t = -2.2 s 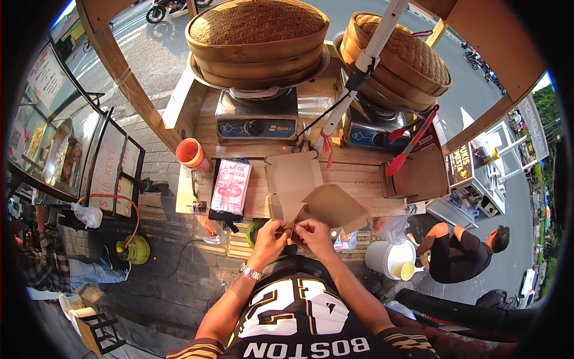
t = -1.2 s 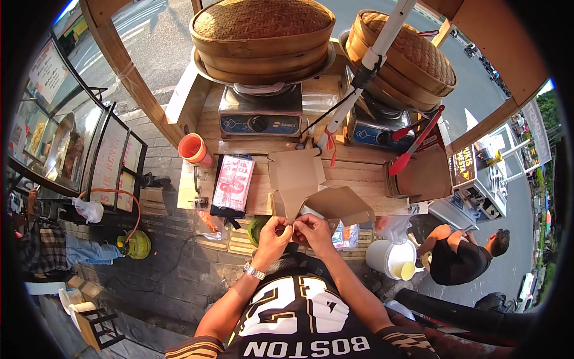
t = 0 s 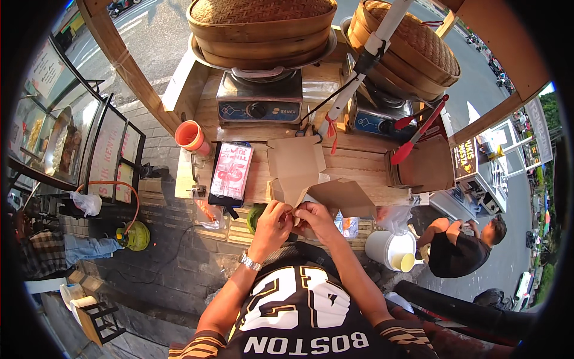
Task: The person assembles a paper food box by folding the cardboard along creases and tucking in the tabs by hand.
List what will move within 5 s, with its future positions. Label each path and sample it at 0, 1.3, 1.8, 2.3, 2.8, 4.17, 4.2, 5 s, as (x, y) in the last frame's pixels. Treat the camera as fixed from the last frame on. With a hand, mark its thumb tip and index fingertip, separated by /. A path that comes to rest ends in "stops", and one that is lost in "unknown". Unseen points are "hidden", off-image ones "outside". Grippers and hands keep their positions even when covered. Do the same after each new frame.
brown paper food box with red print: (335, 199) (325, 186) (337, 198) (343, 202) (350, 224) (348, 234) (350, 234) (339, 227)
left hand: (289, 217)/(290, 212) (289, 213)/(293, 217) (290, 212)/(295, 215) (301, 220)/(302, 214) (296, 219)/(294, 208) (297, 218)/(301, 210) (297, 218)/(300, 211) (290, 210)/(291, 208)
right hand: (296, 212)/(294, 216) (302, 222)/(303, 217) (301, 221)/(301, 217) (309, 216)/(306, 215) (306, 216)/(305, 216) (306, 218)/(302, 218) (305, 218)/(301, 218) (296, 222)/(297, 225)

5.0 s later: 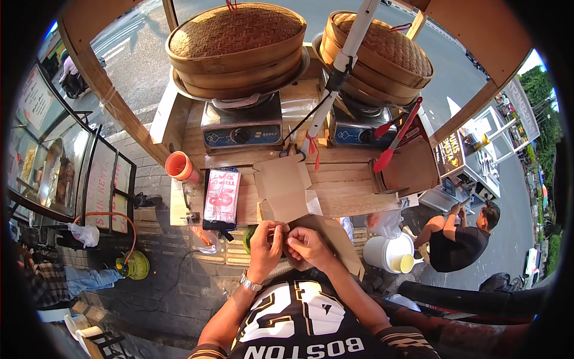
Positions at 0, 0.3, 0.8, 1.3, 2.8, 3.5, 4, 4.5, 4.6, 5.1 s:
brown paper food box with red print: (330, 239) (330, 231) (328, 225) (328, 220) (328, 223) (334, 221) (310, 222) (429, 187) (429, 171) (412, 165)
left hand: (281, 229)/(281, 226) (280, 226)/(282, 224) (283, 227)/(282, 226) (285, 227)/(282, 229) (285, 230)/(284, 231) (281, 226)/(282, 221) (271, 227)/(269, 224) (272, 227)/(274, 227) (276, 227)/(278, 228) (257, 230)/(259, 230)
right hand: (288, 238)/(289, 242) (290, 234)/(291, 238) (288, 231)/(287, 229) (289, 229)/(290, 228) (289, 232)/(292, 229) (291, 225)/(292, 223) (291, 251)/(291, 239) (391, 197)/(397, 184) (390, 188)/(394, 176) (381, 179)/(383, 170)

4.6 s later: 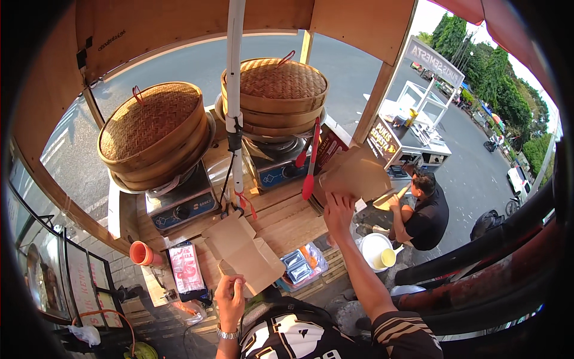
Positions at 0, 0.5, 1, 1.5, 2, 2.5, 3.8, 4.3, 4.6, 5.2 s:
brown paper food box with red print: (355, 176) (342, 176) (334, 182) stops
brown paper food box with red print: (245, 253) (245, 253) (241, 255) (239, 252) (234, 250) (232, 261) (216, 298) (211, 299) (217, 298) (231, 261)
left hand: (238, 280)/(240, 280) (224, 288)/(227, 287) (241, 286)/(240, 287) (232, 291)/(222, 289) (245, 262)/(247, 266) (245, 269)/(246, 270) (259, 296)/(253, 288) (256, 303)/(240, 285) (262, 297)/(252, 281) (268, 286)/(263, 287)
right hand: (328, 206)/(327, 194) (320, 201)/(319, 192) (273, 251)/(281, 246) (276, 250)/(280, 249) (263, 282)/(265, 275) (262, 284)/(266, 277) (264, 287)/(263, 283) (264, 288)/(261, 283) (265, 288)/(263, 280) (264, 264)/(267, 268)

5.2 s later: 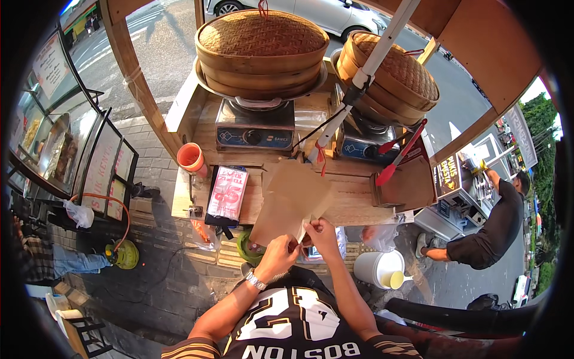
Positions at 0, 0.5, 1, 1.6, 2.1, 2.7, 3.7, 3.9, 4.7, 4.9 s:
brown paper food box with red print: (289, 206) (284, 205) (286, 203) (285, 201) (274, 203) (306, 196) (323, 215) (325, 218) (335, 226) (335, 227)
left hand: (301, 247)/(295, 246) (291, 234)/(292, 239) (294, 231)/(293, 239) (294, 235)/(297, 235) (292, 234)/(295, 233) (274, 226)/(270, 221) (286, 235)/(284, 231) (289, 238)/(286, 234) (296, 245)/(294, 242) (294, 243)/(293, 242)
right hand: (307, 225)/(307, 230) (298, 238)/(303, 244) (299, 236)/(303, 244) (301, 235)/(304, 241) (298, 234)/(302, 240) (320, 231)/(323, 231) (307, 228)/(308, 225) (312, 229)/(311, 226) (306, 242)/(305, 238) (308, 242)/(305, 235)

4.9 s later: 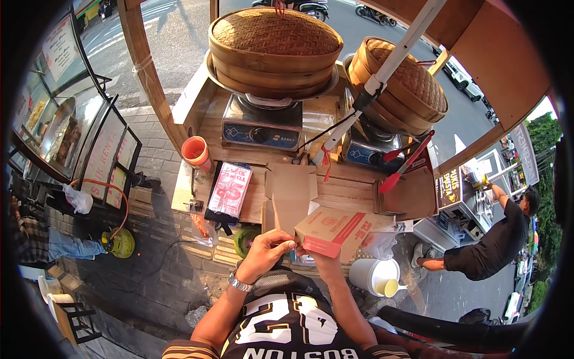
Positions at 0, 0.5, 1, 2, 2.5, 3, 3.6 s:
brown paper food box with red print: (335, 232) (330, 242) (326, 244) (291, 205) (294, 203) (314, 216) (343, 239)
left hand: (294, 244)/(293, 243) (291, 244)/(291, 242) (292, 244)/(291, 240) (275, 231)/(268, 228) (275, 232)/(273, 233) (285, 239)/(280, 237) (281, 240)/(279, 237)
right hand: (308, 245)/(305, 238) (304, 251)/(304, 237) (308, 248)/(301, 235) (290, 243)/(292, 241) (288, 240)/(288, 233) (291, 240)/(289, 237) (281, 238)/(282, 240)

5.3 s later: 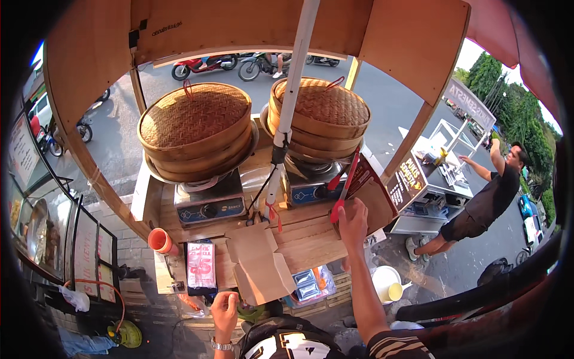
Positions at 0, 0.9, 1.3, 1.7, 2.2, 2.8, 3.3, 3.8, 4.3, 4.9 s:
brown paper food box with red print: (260, 265) (260, 265) (260, 265) (260, 265) (260, 265) (260, 265) (259, 262) (256, 255) (262, 267) (239, 289)
red-tipped tongs: (345, 184) outside hidden outside outside hidden hidden hidden hidden hidden
left hand: (232, 295)/(235, 296) (227, 285)/(231, 284) (226, 287)/(230, 286) (219, 283)/(223, 283) (218, 287)/(221, 288) (232, 288)/(232, 289) (227, 289)/(230, 291) (274, 252)/(267, 259) (270, 277)/(269, 276) (267, 293)/(267, 285)
right hand: (341, 213)/(348, 205) (432, 2)/outside outside outside (359, 185)/(347, 166) (246, 288)/(258, 284) (284, 266)/(293, 267) (280, 269)/(280, 265) (286, 272)/(284, 276) (277, 283)/(282, 283)

